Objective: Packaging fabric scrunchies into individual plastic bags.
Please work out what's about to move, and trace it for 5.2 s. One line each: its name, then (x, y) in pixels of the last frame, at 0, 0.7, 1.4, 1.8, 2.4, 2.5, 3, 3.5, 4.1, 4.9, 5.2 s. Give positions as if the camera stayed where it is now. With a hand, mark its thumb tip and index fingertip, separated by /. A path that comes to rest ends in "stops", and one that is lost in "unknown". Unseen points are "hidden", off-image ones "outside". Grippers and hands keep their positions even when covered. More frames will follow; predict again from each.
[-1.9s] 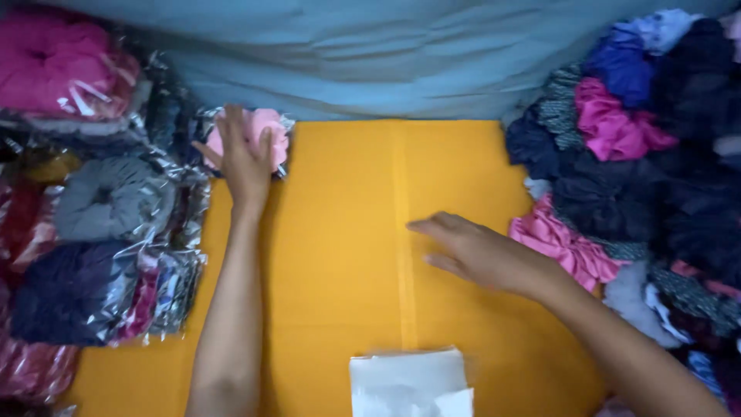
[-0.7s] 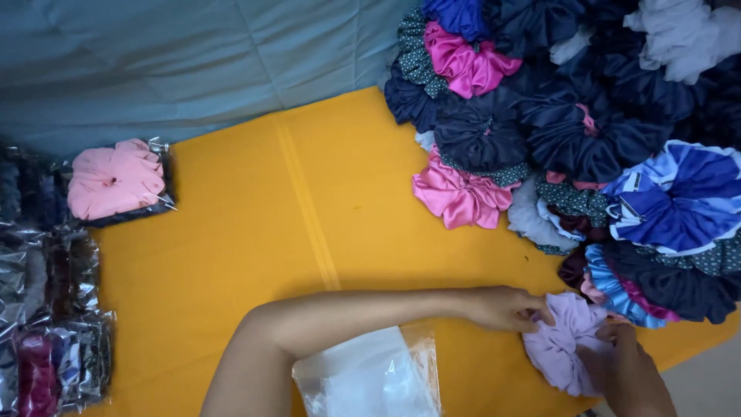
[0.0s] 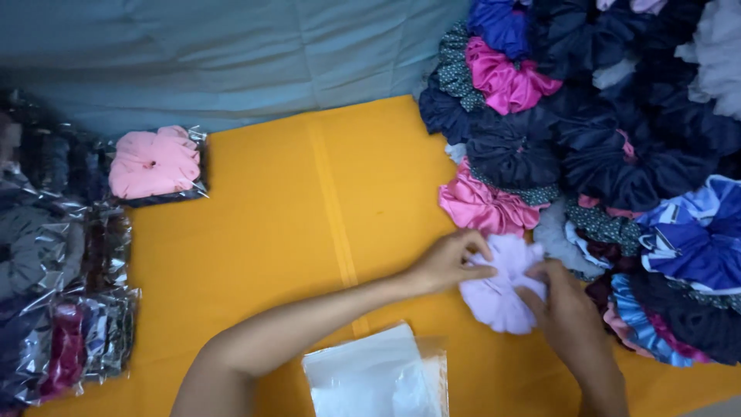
lavender fabric scrunchie: (505, 283) (346, 203) (329, 186) (329, 182) (334, 181) (336, 180) (338, 182) (324, 195) (338, 195) stops
left hand: (490, 274)/(484, 262) (336, 206)/(330, 178) (309, 199)/(311, 182) (304, 195)/(296, 180) (310, 213)/(318, 182) (319, 219)/(329, 182) (341, 214)/(326, 181) (327, 203)/(319, 181) (344, 215)/(322, 207) (326, 210)/(331, 204) (339, 217)/(330, 215)
right hand: (523, 296)/(534, 279) (371, 200)/(367, 183) (334, 226)/(324, 202) (363, 201)/(358, 202) (367, 199)/(361, 203) (372, 191)/(367, 198) (375, 187)/(369, 177) (339, 221)/(350, 166) (355, 202)/(359, 183) (361, 200)/(361, 210) (357, 222)/(365, 211)

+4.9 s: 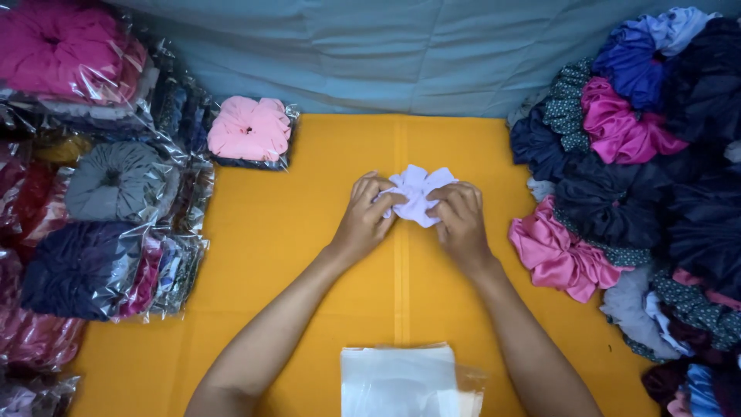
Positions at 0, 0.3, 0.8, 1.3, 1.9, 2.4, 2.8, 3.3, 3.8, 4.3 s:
left hand: (396, 206)/(403, 202) (407, 216)/(399, 212) (396, 227)/(401, 217) (394, 223)/(408, 217) (397, 227)/(404, 221) (404, 229)/(403, 221) (399, 225)/(400, 222) (397, 227)/(402, 222) (401, 227)/(406, 219) (399, 229)/(411, 225)
right hand: (433, 205)/(431, 215) (421, 225)/(432, 217) (440, 233)/(438, 226) (449, 224)/(435, 226) (429, 232)/(425, 228) (402, 245)/(408, 221) (438, 228)/(438, 229) (428, 234)/(421, 230) (412, 237)/(412, 224) (432, 235)/(434, 230)

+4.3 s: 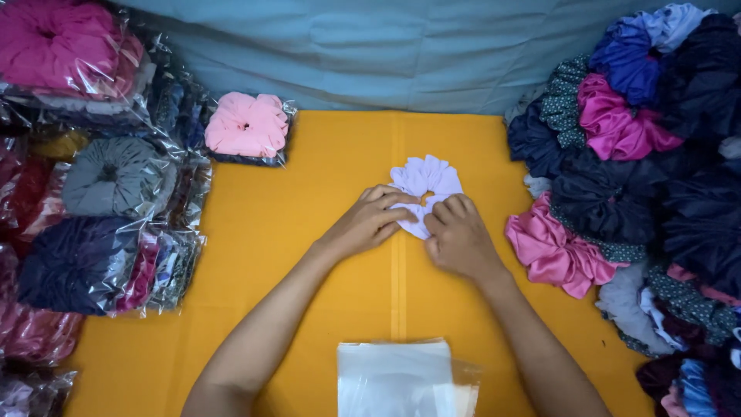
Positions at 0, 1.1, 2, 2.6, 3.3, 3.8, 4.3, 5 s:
left hand: (398, 227)/(409, 223) (400, 232)/(407, 218) (400, 225)/(409, 212) (410, 228)/(409, 214) (412, 225)/(409, 221) (409, 226)/(405, 222) (405, 224)/(414, 212) (414, 229)/(411, 225)
right hand: (430, 233)/(432, 228) (435, 224)/(428, 221) (459, 222)/(451, 217) (425, 240)/(423, 214) (465, 218)/(444, 185) (431, 230)/(434, 214) (449, 218)/(445, 218) (419, 241)/(428, 224)

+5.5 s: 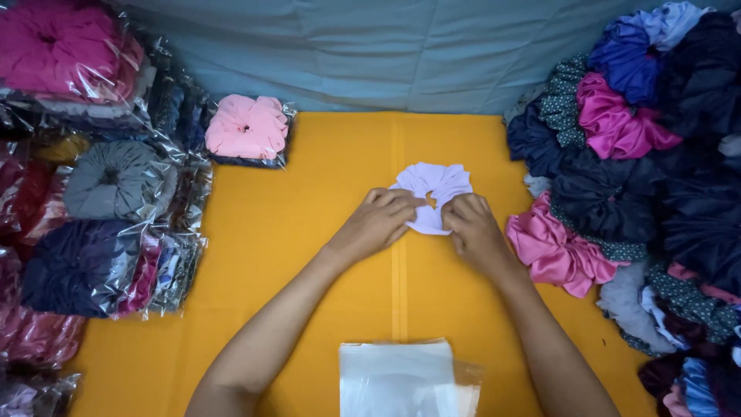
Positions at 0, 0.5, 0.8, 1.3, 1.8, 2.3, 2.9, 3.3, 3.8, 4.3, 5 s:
left hand: (408, 228)/(411, 220) (419, 236)/(413, 224) (408, 226)/(410, 222) (406, 239)/(414, 216) (405, 225)/(411, 229) (399, 228)/(413, 216) (410, 224)/(409, 211) (396, 216)/(403, 213) (401, 236)/(407, 220) (403, 225)/(410, 212) (398, 215)/(411, 209)
right hand: (455, 229)/(449, 229) (422, 241)/(427, 223) (445, 237)/(439, 236) (425, 238)/(425, 228) (444, 233)/(440, 240) (433, 234)/(429, 229) (422, 240)/(425, 223) (454, 232)/(449, 224) (424, 236)/(422, 221) (417, 251)/(421, 233) (419, 238)/(422, 213)

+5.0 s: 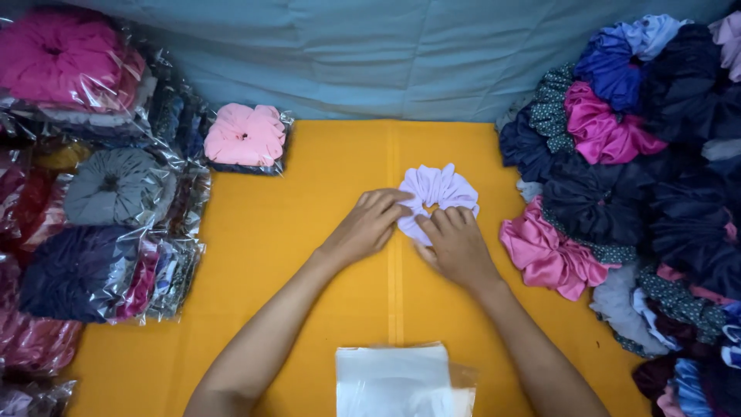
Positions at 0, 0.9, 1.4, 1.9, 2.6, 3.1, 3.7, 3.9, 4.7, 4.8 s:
lavender fabric scrunchie: (437, 200) (433, 200) (432, 202) (430, 204) (424, 202) (422, 205) (420, 206) (421, 209) stops
left hand: (395, 221)/(407, 215) (388, 231)/(410, 218) (396, 221)/(401, 212) (396, 227)/(400, 229) (407, 247)/(405, 224) (396, 218)/(390, 215) (396, 230)/(402, 224) (404, 233)/(405, 223) (409, 251)/(412, 243) (424, 252)/(429, 238)
right hand: (416, 243)/(419, 219) (423, 247)/(420, 222) (422, 249)/(415, 207) (451, 237)/(435, 226) (437, 242)/(434, 222) (434, 245)/(424, 236) (449, 236)/(436, 230) (440, 239)/(430, 237) (432, 229)/(432, 224) (438, 221)/(437, 217)

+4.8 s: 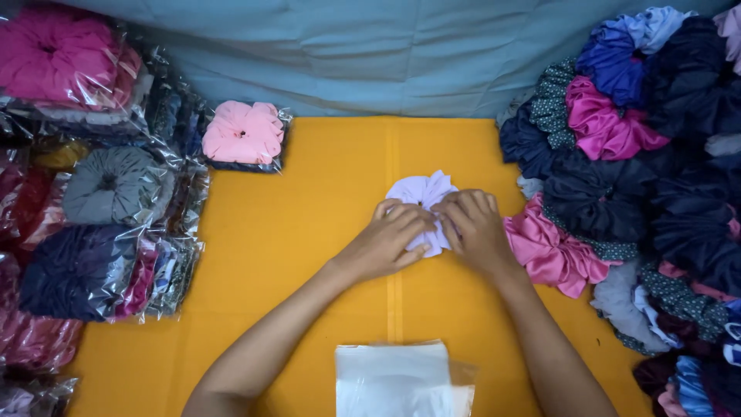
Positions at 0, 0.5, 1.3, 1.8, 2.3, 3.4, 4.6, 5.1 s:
lavender fabric scrunchie: (423, 208) (423, 210) (427, 212) (429, 214) (422, 215) (419, 217) (424, 209) (495, 206)
clear plastic bag: hidden hidden hidden hidden hidden (394, 386) (398, 281) (409, 224)
left hand: (425, 248)/(430, 233) (425, 241)/(426, 225) (416, 251)/(430, 239) (414, 250)/(419, 255) (416, 241)/(413, 192) (395, 367)/(406, 327) (368, 236)/(364, 214) (375, 197)/(385, 195)
right hand: (439, 217)/(438, 213) (438, 221)/(444, 205) (461, 248)/(445, 230) (463, 251)/(452, 259) (432, 226)/(420, 192) (429, 222)/(419, 199) (436, 199)/(422, 186) (504, 188)/(506, 182)

